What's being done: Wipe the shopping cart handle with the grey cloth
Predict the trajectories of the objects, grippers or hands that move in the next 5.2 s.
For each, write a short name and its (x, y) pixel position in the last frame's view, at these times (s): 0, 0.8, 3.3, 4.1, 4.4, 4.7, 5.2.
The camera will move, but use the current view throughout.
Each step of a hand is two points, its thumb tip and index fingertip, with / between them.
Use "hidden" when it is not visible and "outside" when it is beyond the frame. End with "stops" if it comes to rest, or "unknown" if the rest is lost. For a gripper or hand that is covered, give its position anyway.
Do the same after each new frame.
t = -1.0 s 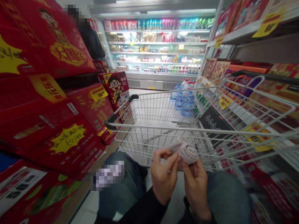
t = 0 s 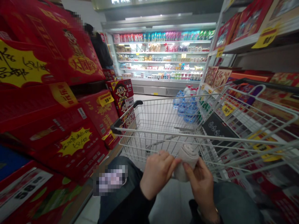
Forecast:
rolled grey cloth: (187, 161) (177, 145) hidden (197, 159) (205, 157) (194, 163) (171, 159)
left hand: (177, 161)/(171, 165) (167, 134)/(167, 136) (165, 132)/(166, 139) (166, 133)/(167, 138) (166, 132)/(167, 137) (166, 132)/(167, 136) (167, 135)/(169, 134)
right hand: (187, 165)/(190, 151) (180, 153)/(176, 143) unknown

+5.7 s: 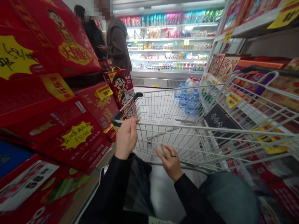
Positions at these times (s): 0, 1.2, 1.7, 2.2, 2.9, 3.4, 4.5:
rolled grey cloth: (159, 150) (153, 149) (206, 161) (206, 163) (198, 137) (197, 144) (200, 141)
metal wire shopping cart: (187, 124) (182, 126) (184, 124) (187, 122) (184, 114) (178, 114) (186, 116)
left hand: (137, 121)/(142, 120) (135, 123)/(140, 122) (138, 124)/(140, 122) (140, 125)/(141, 121) (161, 125)/(160, 115) (146, 121)/(147, 115) (162, 128)/(164, 128)
right hand: (165, 153)/(156, 147) (157, 155)/(151, 150) (203, 163)/(198, 156) (205, 163)/(204, 158) (198, 139)/(199, 133) (195, 145)/(199, 139) (197, 143)/(203, 136)

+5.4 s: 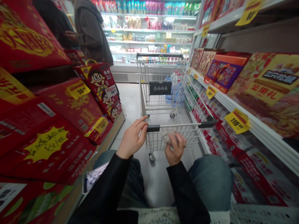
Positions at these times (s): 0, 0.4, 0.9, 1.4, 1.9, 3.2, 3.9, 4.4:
rolled grey cloth: (168, 139) (170, 143) (180, 142) (146, 149) (199, 146) (169, 152) (181, 152) (201, 150)
left hand: (147, 127)/(150, 127) (146, 127)/(150, 127) (146, 128)/(149, 128) (146, 128)/(149, 128) (145, 127)/(148, 128) (145, 129)/(149, 130) (162, 135)/(164, 135) (160, 137)/(162, 137)
right hand: (171, 141)/(169, 136) (169, 143)/(172, 137) (181, 143)/(182, 137) (155, 151)/(150, 147) (194, 146)/(203, 143) (169, 154)/(169, 148) (179, 152)/(183, 148) (193, 147)/(203, 147)

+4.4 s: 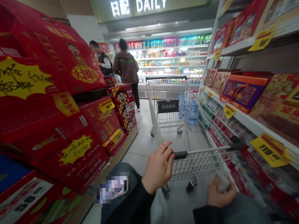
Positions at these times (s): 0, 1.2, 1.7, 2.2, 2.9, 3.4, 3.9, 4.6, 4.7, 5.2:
rolled grey cloth: (222, 181) (193, 176) (201, 175) (216, 169) (269, 203) (272, 190) (188, 148) (154, 140) (161, 142) (160, 143)
metal wire shopping cart: (183, 133) (181, 134) (181, 134) (183, 133) (184, 136) (178, 135) (174, 132) (171, 136) stops
left hand: (172, 157)/(175, 157) (160, 155)/(162, 159) (161, 156)/(163, 158) (184, 170)/(183, 158) (161, 141)/(162, 125) (136, 125)/(138, 115) (132, 134)/(141, 122) (129, 139)/(136, 124) (130, 141)/(137, 124) (128, 143)/(137, 125)
right hand: (211, 175)/(225, 177) (191, 175)/(194, 170) (197, 174)/(202, 169) (212, 167)/(220, 163) (251, 195)/(291, 206) (257, 185)/(293, 191) (188, 151)/(192, 143) (159, 145)/(157, 137) (164, 146)/(164, 138) (163, 146)/(163, 138)

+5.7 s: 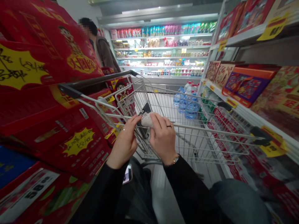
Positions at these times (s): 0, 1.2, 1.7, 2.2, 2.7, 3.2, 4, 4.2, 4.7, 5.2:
rolled grey cloth: (148, 121) (247, 131) (248, 131) (183, 132) (129, 104) (130, 133) (109, 120) (111, 124) (144, 152) (145, 147)
metal wire shopping cart: (174, 126) (175, 123) (176, 123) (175, 124) (169, 123) (166, 124) stops
left hand: (133, 135)/(141, 118) (140, 135)/(149, 118) (141, 133)/(150, 117) (146, 133)/(155, 118) (110, 123)/(117, 119) (103, 125)/(118, 122) (104, 128)/(116, 124) (103, 128)/(116, 123) (104, 128)/(119, 122) (118, 134)/(122, 126)
right hand: (154, 127)/(150, 113) (243, 133)/(246, 124) (245, 135)/(249, 125) (186, 138)/(186, 127) (139, 113)/(129, 99) (131, 139)/(125, 134) (114, 128)/(106, 120) (115, 131)/(107, 123) (145, 155)/(140, 153) (146, 152)/(139, 150)

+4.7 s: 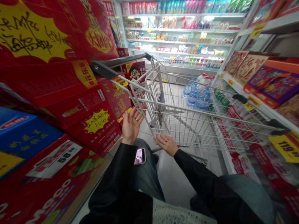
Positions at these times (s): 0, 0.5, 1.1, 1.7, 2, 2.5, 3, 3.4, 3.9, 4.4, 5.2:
rolled grey cloth: (159, 138) (160, 133) (163, 125) (166, 114) (176, 134) (181, 135) (186, 130) (191, 125) (195, 128) (197, 130) (214, 136)
metal wire shopping cart: (183, 113) (184, 113) (184, 112) (185, 112) (186, 112) (186, 112) (188, 112) stops
left hand: (127, 110)/(140, 106) (139, 118)/(142, 111) (150, 123)/(145, 113) (151, 122)/(145, 112) (150, 121)/(145, 113) (149, 120)/(144, 113) (163, 130)/(155, 118) (189, 130)/(181, 116) (183, 124)/(179, 116) (176, 125)/(172, 117) (171, 122)/(166, 117)
right hand: (160, 141)/(155, 138) (161, 138)/(155, 135) (166, 131)/(159, 126) (172, 121)/(164, 115) (179, 137)/(173, 133) (185, 138)/(178, 135) (194, 135)/(186, 129) (200, 131)/(194, 123) (204, 134)/(197, 127) (204, 137)/(198, 129) (219, 141)/(213, 133)

